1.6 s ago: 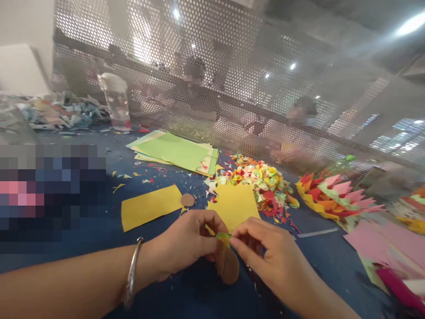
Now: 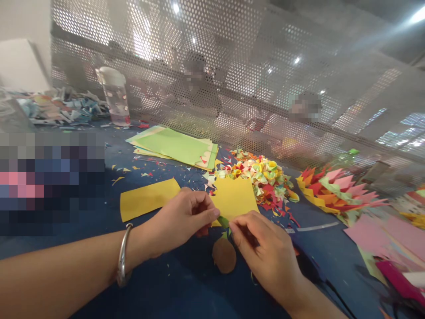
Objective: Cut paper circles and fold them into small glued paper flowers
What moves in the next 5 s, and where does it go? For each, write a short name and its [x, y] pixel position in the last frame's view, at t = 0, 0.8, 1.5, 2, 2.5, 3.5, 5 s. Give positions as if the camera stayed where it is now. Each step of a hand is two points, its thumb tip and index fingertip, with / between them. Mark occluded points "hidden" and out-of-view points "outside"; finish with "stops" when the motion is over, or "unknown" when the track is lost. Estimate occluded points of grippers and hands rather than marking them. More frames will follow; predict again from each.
small green and yellow paper circle: [223, 222] [220, 219] [219, 216] [219, 216] [219, 218] [222, 220] [217, 215]
left hand: [221, 210]/[213, 219] [225, 214]/[219, 208] [228, 218]/[220, 215] [225, 219]/[219, 214] [223, 221]/[220, 209] [231, 227]/[224, 205] [215, 210]/[212, 204]
right hand: [234, 225]/[231, 232] [227, 232]/[225, 230] [228, 229]/[225, 231] [228, 228]/[226, 233] [228, 228]/[226, 232] [235, 230]/[227, 229] [299, 256]/[299, 251]

